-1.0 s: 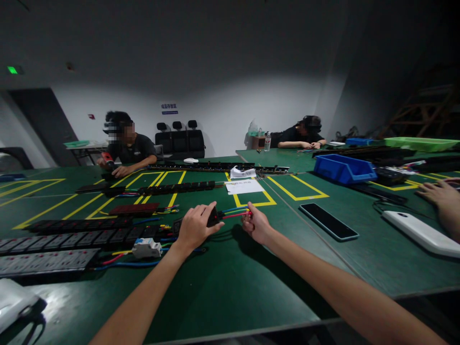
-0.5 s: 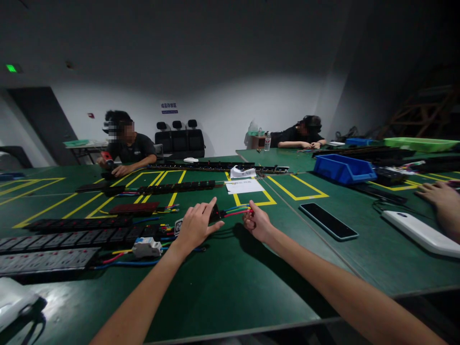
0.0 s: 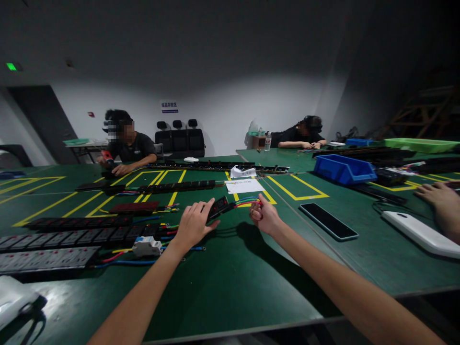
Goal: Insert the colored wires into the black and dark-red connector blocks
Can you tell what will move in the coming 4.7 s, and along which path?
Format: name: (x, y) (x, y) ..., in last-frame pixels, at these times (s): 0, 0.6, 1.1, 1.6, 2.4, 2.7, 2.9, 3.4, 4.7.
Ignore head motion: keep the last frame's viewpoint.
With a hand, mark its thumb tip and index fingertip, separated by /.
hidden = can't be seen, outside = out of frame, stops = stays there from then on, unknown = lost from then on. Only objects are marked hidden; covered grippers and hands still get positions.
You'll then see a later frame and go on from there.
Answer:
black socket block with colored wires: (216, 209) (220, 207) (219, 206) (224, 207) (210, 217) stops
left hand: (219, 220)/(213, 199) (217, 218)/(214, 199) (213, 215)/(213, 198) (212, 218)/(220, 198) (219, 224)/(215, 208) stops
right hand: (258, 195)/(261, 205) (261, 191)/(266, 202) (262, 189)/(266, 202) (266, 184)/(269, 196) (245, 206)/(250, 221) (251, 204)/(256, 216) (249, 200)/(254, 211) (250, 205)/(255, 215) (254, 201)/(254, 205)

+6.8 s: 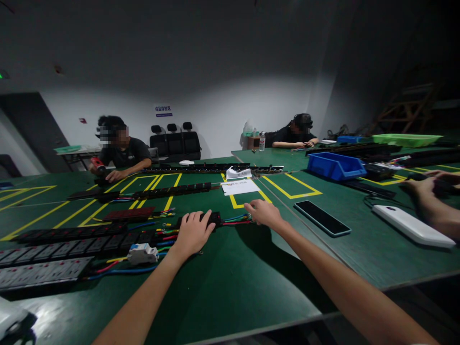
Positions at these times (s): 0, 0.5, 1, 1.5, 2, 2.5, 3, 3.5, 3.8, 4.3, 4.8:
right hand: (246, 204)/(250, 214) (246, 193)/(246, 198) (246, 205)/(244, 207) (246, 209)/(246, 213) (248, 211)/(247, 215) (250, 207)/(250, 210) (250, 209)/(250, 213) (249, 209)/(250, 213) stops

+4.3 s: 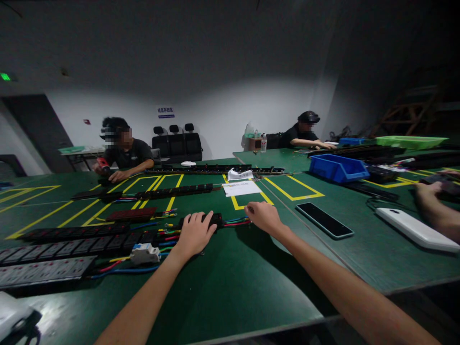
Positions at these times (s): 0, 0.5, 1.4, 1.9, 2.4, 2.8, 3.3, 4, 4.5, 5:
right hand: (247, 208)/(250, 214) (247, 211)/(250, 216) (239, 208)/(240, 203) (247, 209)/(249, 211) (246, 215)/(248, 215) (241, 209)/(239, 205) (225, 228)/(218, 210) (249, 215)/(250, 217) (234, 212)/(229, 201) (239, 208)/(235, 203)

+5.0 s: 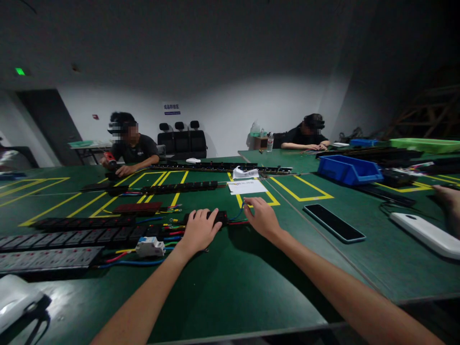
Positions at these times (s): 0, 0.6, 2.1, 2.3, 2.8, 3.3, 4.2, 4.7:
right hand: (245, 206)/(241, 201) (253, 201)/(254, 210) (249, 205)/(249, 203) (242, 211)/(237, 202) (236, 217)/(228, 207) (254, 207)/(257, 215) (234, 223)/(223, 208) (252, 205)/(254, 214)

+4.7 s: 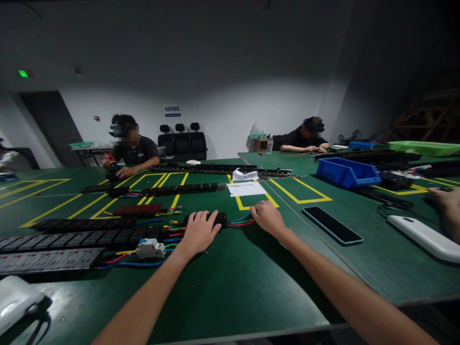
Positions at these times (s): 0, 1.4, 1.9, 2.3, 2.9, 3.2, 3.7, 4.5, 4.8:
right hand: (251, 207)/(254, 216) (250, 204)/(247, 201) (253, 216)/(252, 221) (251, 214)/(252, 215) (253, 200)/(253, 207) (257, 196)/(250, 203) (244, 205)/(236, 199) (235, 220)/(225, 207) (238, 215)/(229, 204)

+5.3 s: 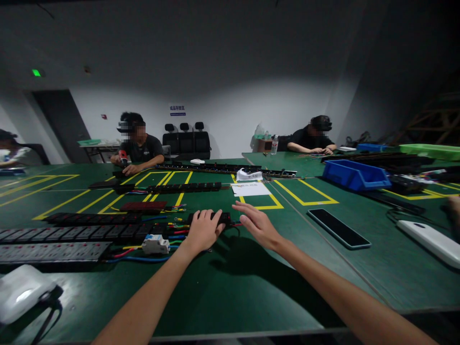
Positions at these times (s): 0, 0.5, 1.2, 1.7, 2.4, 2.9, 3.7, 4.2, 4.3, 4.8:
black socket block with colored wires: (216, 220) (216, 221) (216, 220) (215, 220) (216, 220) (216, 220) (216, 220) (216, 215) (216, 214) (216, 209)
left hand: (222, 224)/(222, 211) (223, 224)/(221, 211) (223, 223)/(222, 211) (220, 224)/(221, 212) (221, 223)/(221, 211) (223, 223)/(221, 211) (223, 223)/(222, 211) (222, 222)/(220, 206) (223, 221)/(220, 204) (223, 216)/(218, 199)
right hand: (241, 217)/(231, 208) (235, 225)/(226, 218) (240, 221)/(237, 203) (231, 242)/(222, 232) (231, 243)/(227, 241) (238, 226)/(233, 222) (247, 213)/(239, 204) (257, 200)/(260, 202) (260, 199)/(262, 202) (259, 195)/(258, 198)

